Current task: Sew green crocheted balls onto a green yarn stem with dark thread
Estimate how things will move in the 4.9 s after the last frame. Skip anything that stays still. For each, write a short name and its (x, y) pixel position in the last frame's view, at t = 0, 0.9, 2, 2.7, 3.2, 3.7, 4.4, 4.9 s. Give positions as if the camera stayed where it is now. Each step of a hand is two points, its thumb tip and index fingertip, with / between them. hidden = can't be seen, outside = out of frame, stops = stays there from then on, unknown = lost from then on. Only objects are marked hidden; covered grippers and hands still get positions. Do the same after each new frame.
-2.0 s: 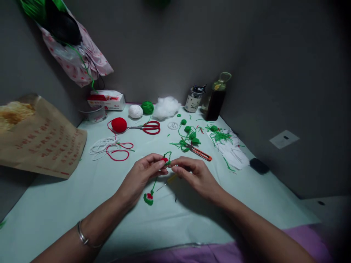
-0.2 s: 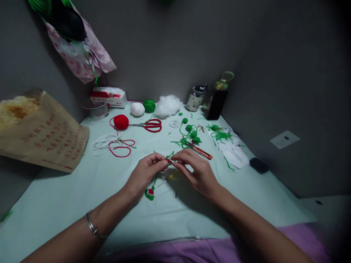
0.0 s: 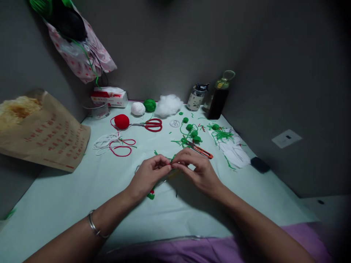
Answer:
green and red crocheted piece with yarn stem: (170, 162) (164, 164) (164, 164) (165, 156) (167, 159) (169, 159) (172, 164) (170, 161)
sewing needle with dark thread: (172, 163) (257, 130) (271, 129) (170, 158) (172, 160) (173, 160) (175, 159) (173, 162)
left hand: (174, 167)/(172, 167) (167, 160)/(165, 164) (165, 159)/(163, 164) (168, 156)/(164, 155) (170, 163)/(167, 160) (170, 162)/(169, 160) (167, 165)/(175, 166) (167, 163)/(170, 161)
right hand: (174, 164)/(172, 167) (267, 126)/(270, 130) (289, 133)/(289, 130) (176, 161)/(172, 163) (177, 163)/(173, 166) (177, 163)/(173, 166) (179, 157)/(175, 159) (174, 164)/(171, 166)

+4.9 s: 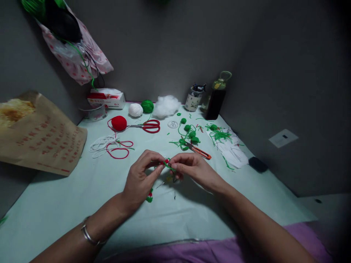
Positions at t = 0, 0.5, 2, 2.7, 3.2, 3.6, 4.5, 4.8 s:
green and red crocheted piece with yarn stem: (167, 163) (165, 162) (166, 165) (167, 165) (168, 165) (168, 168) (167, 172) (169, 167)
sewing needle with dark thread: (171, 164) (170, 166) (220, 134) (173, 167) (177, 159) (181, 164) (190, 157) (189, 149)
left hand: (164, 165)/(167, 163) (161, 163)/(165, 163) (167, 164)/(165, 163) (169, 162)/(166, 165) (170, 164)/(166, 168) (171, 168)/(168, 171) (172, 173)/(165, 173) (171, 165)/(163, 165)
right hand: (171, 166)/(169, 168) (171, 168)/(165, 163) (227, 126)/(234, 129) (174, 167)/(172, 181) (179, 155)/(174, 161) (180, 159)/(180, 166) (189, 146)/(179, 147) (190, 142)/(186, 144)

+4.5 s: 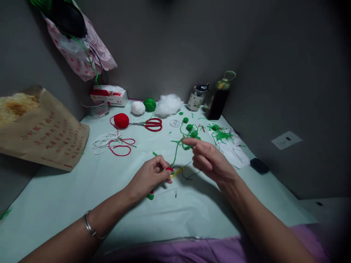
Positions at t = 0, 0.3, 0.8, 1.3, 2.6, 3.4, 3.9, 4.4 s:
green and red crocheted piece with yarn stem: (169, 170) (171, 165) (164, 157) (161, 155) (167, 159) (169, 163) (168, 159) (166, 158)
sewing needle with dark thread: (192, 156) (191, 148) (174, 161) (183, 153) (175, 161) (174, 164) (174, 160) (174, 159)
left hand: (174, 171)/(167, 171) (174, 163)/(166, 163) (168, 160)/(169, 152) (165, 155)/(164, 156) (169, 160)/(165, 160) (172, 165)/(168, 165) (168, 159)/(168, 157) (166, 159)/(166, 156)
right hand: (192, 144)/(182, 146) (192, 141)/(188, 143) (179, 162)/(174, 174) (185, 152)/(177, 153) (180, 160)/(179, 165) (179, 163)/(178, 171) (179, 161)/(174, 163) (181, 162)/(172, 161)

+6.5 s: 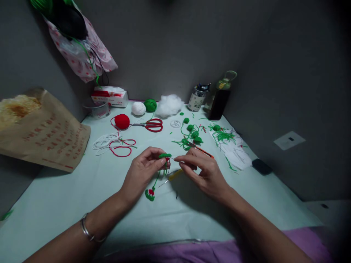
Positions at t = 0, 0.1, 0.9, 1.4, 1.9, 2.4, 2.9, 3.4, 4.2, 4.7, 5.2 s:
sewing needle with dark thread: (174, 159) (176, 159) (176, 162) (175, 162) (175, 162) (174, 162) (225, 149) (198, 156) (173, 162) (170, 162) (170, 161)
left hand: (166, 159)/(165, 156) (166, 158)/(166, 156) (167, 157)/(170, 158) (167, 158)/(168, 157) (169, 160)/(168, 158) (171, 162)/(169, 163) (167, 161)/(160, 163) (168, 159)/(165, 160) (167, 158)/(161, 157) (164, 160)/(164, 159) (160, 167)/(170, 162)
right hand: (183, 163)/(174, 162) (184, 162)/(175, 161) (180, 162)/(173, 162) (179, 162)/(175, 162) (178, 161)/(175, 162) (176, 162)/(173, 163) (223, 137)/(216, 142) unknown

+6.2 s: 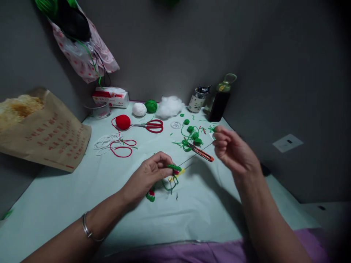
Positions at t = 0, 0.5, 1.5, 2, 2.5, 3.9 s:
green and red crocheted piece with yarn stem: (174, 169) (171, 165) (163, 159) (167, 159) (168, 161) (169, 157)
sewing needle with dark thread: (213, 140) (213, 132) (172, 160) (175, 160) (175, 160) (175, 157)
left hand: (174, 169)/(173, 166) (171, 162)/(170, 162) (166, 158)/(166, 158) (167, 157)/(164, 157) (167, 159)/(165, 157) (164, 154)/(167, 160)
right hand: (218, 128)/(220, 130) (220, 129)/(220, 129) (180, 163)/(175, 165) (179, 161)/(175, 162) (180, 163)/(176, 166) (184, 158)/(177, 159)

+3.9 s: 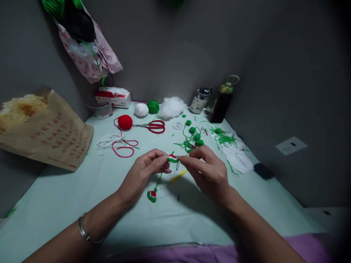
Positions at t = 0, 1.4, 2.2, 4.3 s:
left hand: (167, 155)/(169, 161) (167, 156)/(166, 156) (169, 157)/(168, 159) (173, 162)/(169, 162)
right hand: (187, 159)/(179, 160) (180, 162)/(172, 158) (177, 161)/(173, 161) unknown

